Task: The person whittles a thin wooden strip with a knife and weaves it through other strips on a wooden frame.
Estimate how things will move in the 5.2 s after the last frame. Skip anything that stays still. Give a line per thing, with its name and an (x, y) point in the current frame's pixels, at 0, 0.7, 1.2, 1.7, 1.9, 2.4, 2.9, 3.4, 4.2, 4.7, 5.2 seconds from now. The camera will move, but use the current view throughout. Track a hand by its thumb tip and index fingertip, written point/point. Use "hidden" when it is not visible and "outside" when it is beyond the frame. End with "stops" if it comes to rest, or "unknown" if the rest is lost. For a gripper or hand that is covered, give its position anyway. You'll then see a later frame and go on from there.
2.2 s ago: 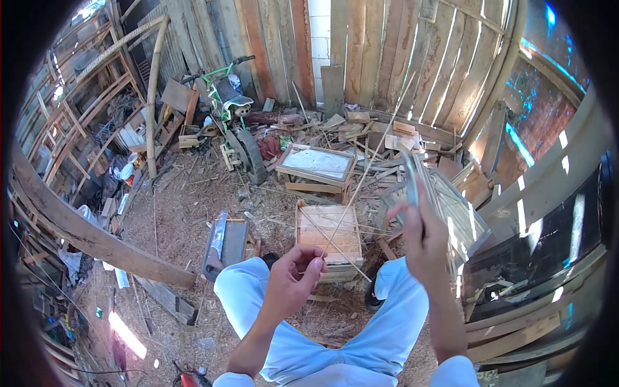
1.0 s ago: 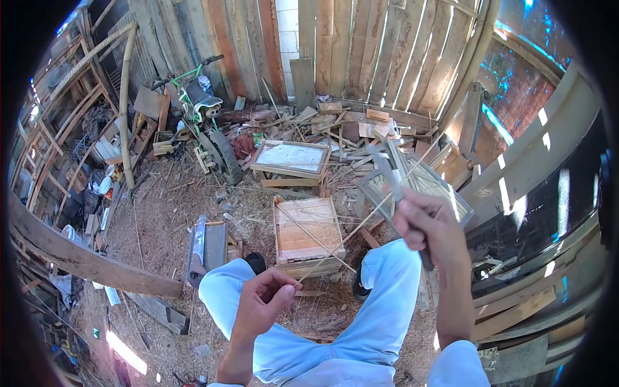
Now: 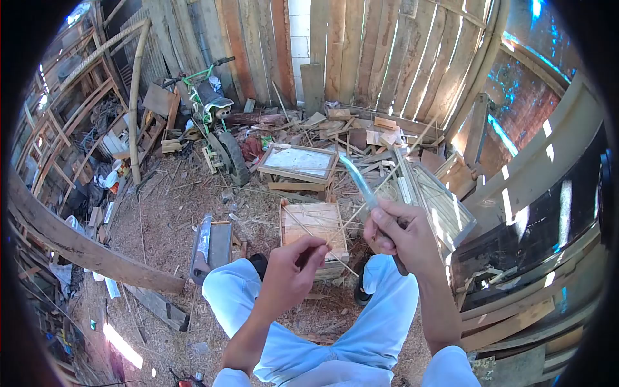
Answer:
knife with steel blade and dark handle: (374, 207) (343, 257) (349, 243) (349, 251) (377, 215) (346, 255) (356, 244) (354, 247) (353, 251) (364, 264) (355, 242)
long thin wooden strip: (385, 182) (385, 185) (380, 177) (381, 185) (383, 191) (395, 186) (386, 171) (382, 163) (383, 182) stops
left hand: (323, 248)/(326, 245) (324, 258)/(331, 258) (318, 263)/(324, 267) (318, 266)/(321, 269) (315, 272)/(319, 273) (327, 253)/(330, 249) (323, 253)/(326, 246) stops
right hand: (376, 210)/(364, 215) (350, 259)/(331, 248) (355, 250)/(337, 239) (357, 251)/(335, 242) (378, 225)/(360, 222) (352, 253)/(330, 243) (360, 245)/(341, 235) (359, 243)/(340, 242) (360, 229)/(345, 268) (358, 237)/(343, 265) (358, 241)/(347, 225)

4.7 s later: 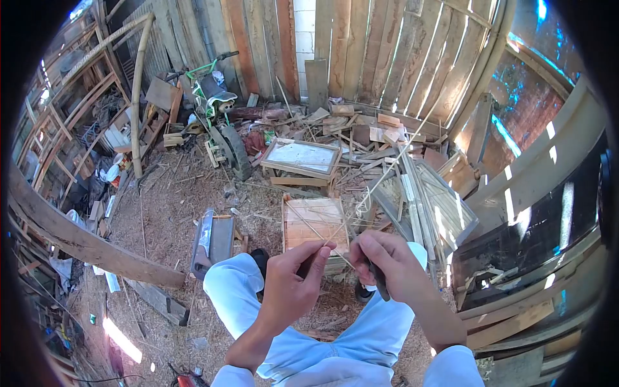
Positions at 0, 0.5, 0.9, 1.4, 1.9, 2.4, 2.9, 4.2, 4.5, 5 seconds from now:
knife with steel blade and dark handle: (370, 259) (361, 237) (357, 256) (378, 233) (392, 225) (359, 259) (382, 229) (354, 256) (356, 259) (356, 261)
long thin wooden strip: (389, 172) (390, 177) (382, 197) (360, 225) (366, 225) (370, 221) (368, 219) (350, 223) (343, 237) (345, 237)
left hand: (327, 249)/(331, 243) (328, 250)/(334, 245) (324, 249)/(325, 243) (320, 262)/(322, 257) (313, 266)/(318, 258) (334, 253)/(335, 250) (321, 263)/(324, 262) (327, 250)/(327, 242) stops
right hand: (365, 232)/(349, 260) (365, 236)/(354, 219) (358, 246)/(340, 224) (378, 233)/(365, 214) (392, 224)/(378, 213) (359, 259)/(344, 248) (384, 229)/(370, 210) (352, 254)/(335, 227) (355, 260)/(337, 236) (359, 259)/(340, 236)

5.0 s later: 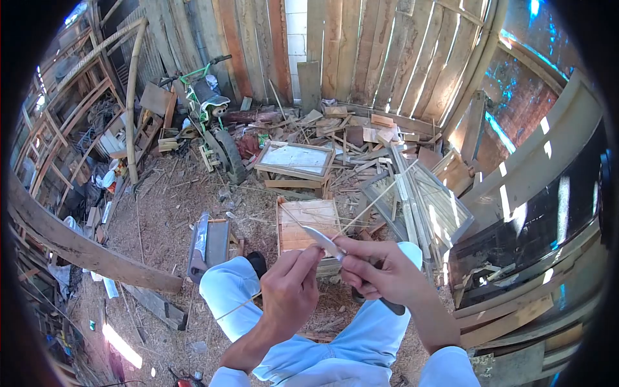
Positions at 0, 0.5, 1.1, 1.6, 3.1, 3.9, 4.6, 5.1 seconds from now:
knife with steel blade and dark handle: (346, 261) (350, 255) (352, 243) (367, 227) (319, 255) (385, 210) (408, 200) (350, 236)
long thin wooden strip: (335, 238) (333, 238) (327, 237) (328, 243) (309, 232) (311, 234) (305, 225) (323, 234)
left hand: (317, 254)/(318, 246) (319, 254)/(321, 247) (315, 252)/(315, 247) (312, 260)/(312, 253) (297, 248)/(297, 238) (283, 256)/(285, 248) (276, 243)/(277, 238) (309, 249)/(309, 242)
right hand: (348, 259)/(330, 237) (348, 255)/(332, 233) (351, 245)/(338, 221) (368, 223)/(353, 206) (316, 250)/(303, 228) (385, 203)/(370, 186) (411, 192)/(403, 169) (349, 234)/(333, 223)

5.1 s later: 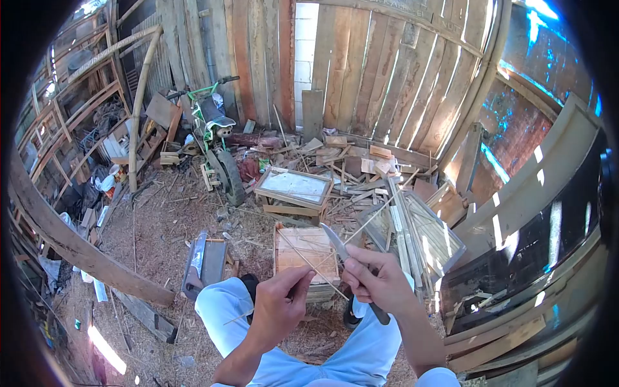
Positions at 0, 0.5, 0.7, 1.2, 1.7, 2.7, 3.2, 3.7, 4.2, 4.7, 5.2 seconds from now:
knife with steel blade and dark handle: (349, 264) (342, 274) (341, 279) (370, 245) (373, 242) (367, 254) (400, 233) (386, 221) (319, 270) (347, 254) (325, 280)
long thin wooden strip: (324, 261) (330, 258) (330, 259) (322, 260) (313, 256) (319, 262) (311, 256) (314, 252) (319, 246) (331, 245) (332, 251)
left hand: (311, 274)/(311, 268) (306, 276)/(307, 271) (308, 277)/(309, 271) (300, 278)/(300, 272) (291, 272)/(291, 267) (296, 280)/(303, 267) (285, 275)/(287, 268) (293, 268)/(293, 261) (298, 268)/(295, 261) (293, 279)/(293, 275) (296, 284)/(297, 275)
right hand: (348, 262)/(334, 252) (342, 275)/(328, 259) (341, 273)/(324, 264) (372, 240)/(360, 240) (372, 237)/(359, 226) (368, 248)/(352, 236) (402, 222)/(390, 206) (385, 211)/(373, 201) (318, 262)/(307, 266) (350, 247)/(337, 248) (323, 279)/(309, 272)

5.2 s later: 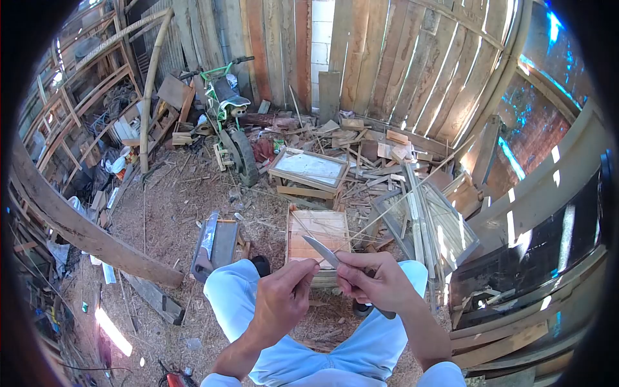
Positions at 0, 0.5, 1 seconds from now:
knife with steel blade and dark handle: (343, 269) (366, 237) (367, 245)
long thin wooden strip: (353, 238) (340, 240) (351, 235)
left hand: (312, 271)/(314, 263) (300, 275)/(300, 269) (301, 274)/(303, 267)
right hand: (342, 268)/(327, 259) (366, 232)/(358, 242) (369, 242)/(358, 247)

